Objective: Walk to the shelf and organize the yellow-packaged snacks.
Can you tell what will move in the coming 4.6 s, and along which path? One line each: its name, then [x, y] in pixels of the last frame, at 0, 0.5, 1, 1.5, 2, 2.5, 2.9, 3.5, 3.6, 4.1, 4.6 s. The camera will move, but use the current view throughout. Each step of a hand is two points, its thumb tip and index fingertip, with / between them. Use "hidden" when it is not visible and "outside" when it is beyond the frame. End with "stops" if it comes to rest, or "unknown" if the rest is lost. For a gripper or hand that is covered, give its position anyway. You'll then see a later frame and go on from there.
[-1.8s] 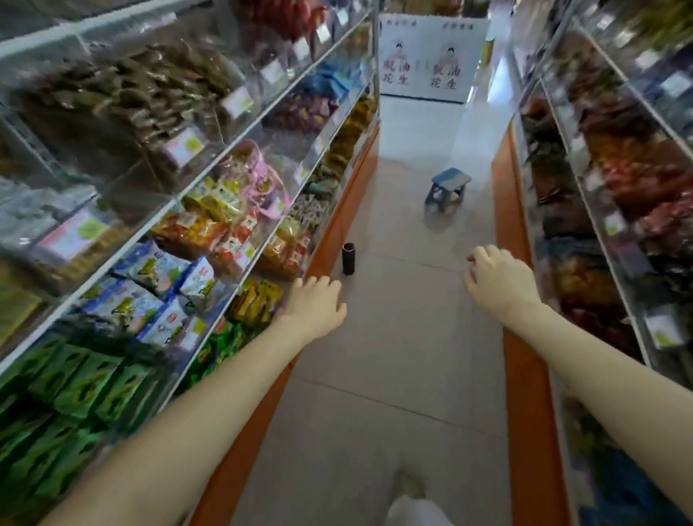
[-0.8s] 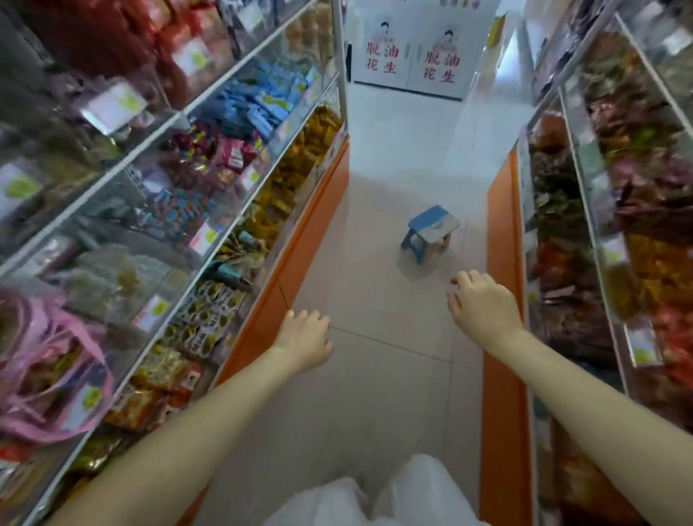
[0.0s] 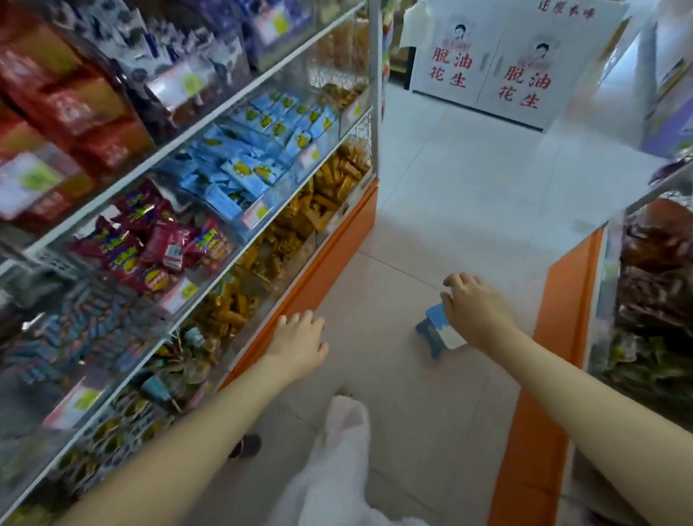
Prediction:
left hand: [326, 337]/[321, 323] [338, 224]/[332, 219] [342, 182]/[335, 184] [348, 178]/[340, 179] [355, 203]/[345, 197] [348, 220]/[335, 211] [347, 222]/[337, 206] [346, 207]/[338, 199] [344, 198]/[337, 191] [340, 191]/[330, 185] [341, 191]/[331, 179]
right hand: [447, 289]/[448, 277] [418, 179]/[418, 178] [398, 131]/[393, 125] [382, 129]/[374, 122] [371, 166]/[358, 165] [359, 203]/[351, 195] [361, 205]/[351, 192] [365, 188]/[355, 179] [363, 177]/[356, 163] [350, 182]/[350, 154] [350, 177]/[345, 153]

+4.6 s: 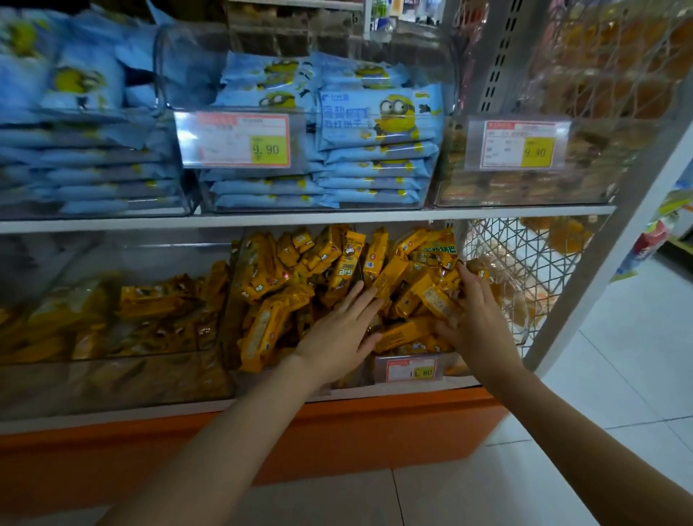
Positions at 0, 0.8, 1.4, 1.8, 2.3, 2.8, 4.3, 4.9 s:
bunch of small yellow snack bars: [435, 297] [130, 290] [168, 322] [175, 330] [175, 330] [175, 330] hidden hidden
small yellow snack bar: hidden hidden hidden hidden [414, 292] [414, 292] [335, 306] [134, 299]
bunch of small yellow snack bars: hidden hidden hidden hidden hidden [445, 308] [428, 295] [215, 296]
left hand: [381, 329]/[384, 292] [84, 382]/[95, 356] [90, 380]/[97, 365] [135, 367]/[140, 358] [376, 360]/[383, 321] [418, 353]/[410, 326] [334, 325]/[323, 295] [128, 323]/[112, 292]
right hand: [433, 320]/[456, 262] [139, 317]/[142, 243] [186, 312]/[172, 302] [283, 340]/[269, 322] [430, 327]/[489, 279] [424, 340]/[442, 293] [437, 281]/[449, 265] [232, 279]/[249, 262]

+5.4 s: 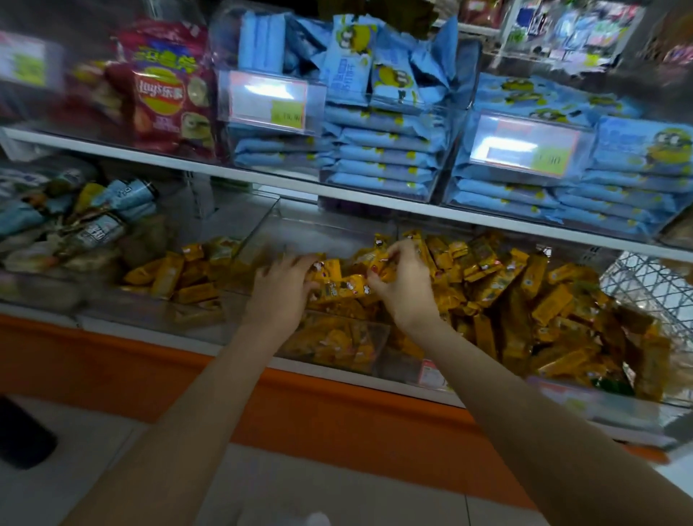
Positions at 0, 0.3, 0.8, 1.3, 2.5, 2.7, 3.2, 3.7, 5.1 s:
bunch of small yellow snack bars: [363, 277] [346, 283] hidden hidden hidden hidden hidden hidden hidden
bunch of small yellow snack bars: hidden hidden hidden [565, 298] [582, 319] [606, 297] [393, 250] [303, 265] hidden
bunch of small yellow snack bars: hidden hidden [692, 364] [666, 334] outside outside [502, 292] [354, 281] hidden
left hand: [312, 276]/[317, 250] [311, 277]/[305, 274] [440, 335]/[427, 328] [587, 355]/[576, 298] [594, 357]/[597, 333] [611, 335]/[617, 313] [402, 287]/[405, 270] [305, 265]/[309, 259] [569, 349]/[575, 292]
right hand: [369, 270]/[385, 255] [363, 293]/[366, 278] [519, 358]/[510, 328] [610, 353]/[662, 314] [691, 342]/outside [691, 344]/outside [458, 285]/[492, 265] [344, 239]/[358, 249] [579, 332]/[621, 296]

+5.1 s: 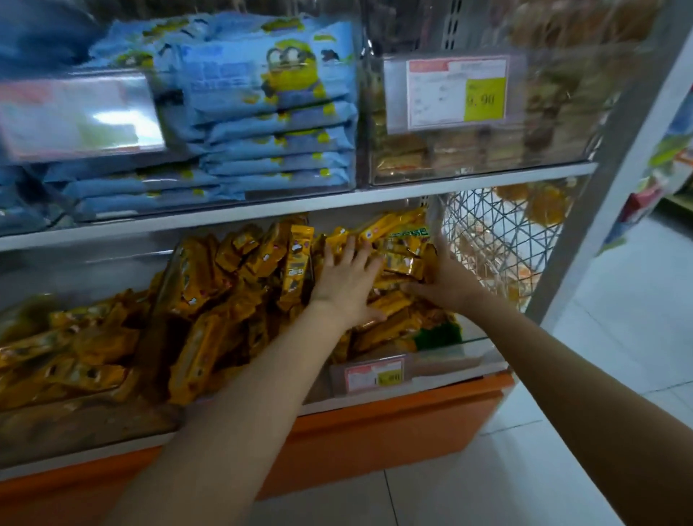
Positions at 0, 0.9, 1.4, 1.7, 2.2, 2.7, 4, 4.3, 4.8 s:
bunch of small yellow snack bars: hidden [363, 284] [380, 301] [383, 309] [335, 323] [102, 377] hidden hidden hidden
bunch of small yellow snack bars: hidden [411, 270] [418, 279] [430, 283] [444, 268] [217, 297] [70, 333] stops
left hand: [386, 312]/[382, 247] [381, 335]/[374, 250] [383, 336]/[382, 269] [397, 335]/[395, 263] [355, 366]/[344, 288] [153, 414]/[95, 324] [44, 423]/[31, 386] [96, 442]/[73, 388] [352, 338]/[353, 301]
right hand: [397, 287]/[433, 233] [400, 291]/[406, 238] [406, 304]/[395, 247] [417, 303]/[406, 258] [428, 281]/[430, 244] [180, 334]/[172, 289] [95, 405]/[88, 346] [164, 425]/[140, 382] [417, 318]/[437, 277]

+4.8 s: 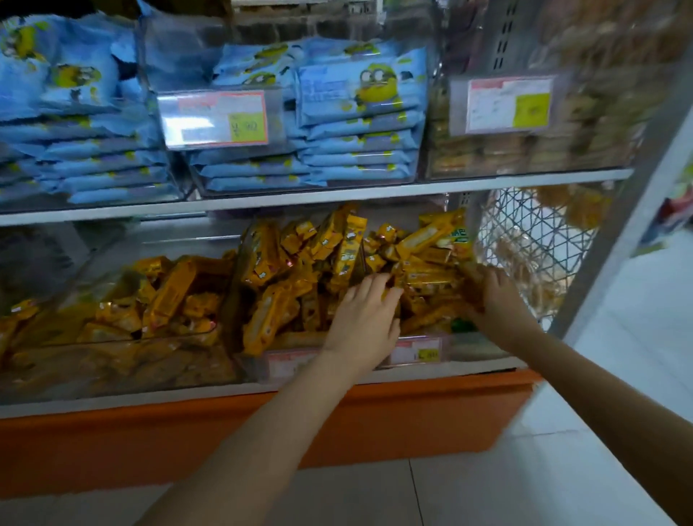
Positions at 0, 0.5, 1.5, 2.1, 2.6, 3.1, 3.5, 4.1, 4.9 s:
bunch of small yellow snack bars: [428, 277] [439, 278] [243, 268] [158, 294] [158, 294] [158, 294] [158, 294] [158, 294] hidden
bunch of small yellow snack bars: hidden hidden hidden [263, 246] [263, 246] [261, 243] [261, 249] [194, 242] [82, 262]
bunch of small yellow snack bars: hidden hidden hidden hidden [324, 235] [332, 239] [340, 255] [282, 248] [162, 278]
left hand: [398, 314]/[400, 284] [435, 289]/[422, 253] [246, 296]/[200, 247] [136, 280]/[127, 257] [276, 284]/[268, 254] [286, 300]/[278, 243] [284, 290]/[274, 257] [227, 264]/[204, 239] [236, 282]/[242, 255]
right hand: [455, 307]/[475, 272] [443, 315]/[451, 268] [257, 276]/[269, 252] [209, 288]/[222, 272] [316, 258]/[353, 215] [330, 254]/[327, 220] [335, 271]/[330, 240] [293, 249]/[307, 226] [288, 269]/[286, 230]

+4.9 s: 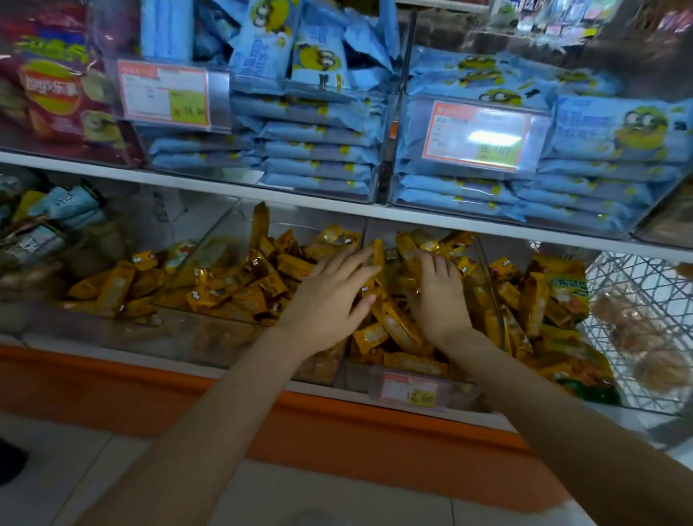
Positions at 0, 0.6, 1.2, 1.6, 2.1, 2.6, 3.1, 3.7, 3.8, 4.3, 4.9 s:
small yellow snack bar: hidden [442, 269] [375, 280] [282, 256] [277, 254] [260, 265] hidden hidden hidden hidden hidden
bunch of small yellow snack bars: hidden hidden hidden [390, 255] [380, 261] [403, 251] [345, 307] [292, 245] [285, 262] stops
yellow snack bag with green lettering: hidden [386, 268] [386, 268] [386, 268] [386, 268] [386, 268] [386, 268] [386, 268] [385, 266] [404, 265] [466, 327]
left hand: [372, 291]/[378, 263] [371, 303]/[363, 303] [356, 291]/[359, 254] [273, 270]/[254, 237] [287, 278]/[282, 258] [325, 290]/[323, 250] [313, 315]/[340, 273] [302, 254]/[270, 204] [316, 256]/[294, 223] [355, 307]/[346, 301] [455, 381]/[414, 275]
right hand: [407, 285]/[415, 245] [438, 276]/[430, 265] [380, 282]/[394, 253] [376, 268]/[406, 248] [375, 284]/[387, 251] [419, 268]/[426, 249] [352, 326]/[356, 284] [406, 280]/[394, 275] [401, 288]/[397, 278] [445, 251]/[449, 254] [510, 292]/[500, 306]

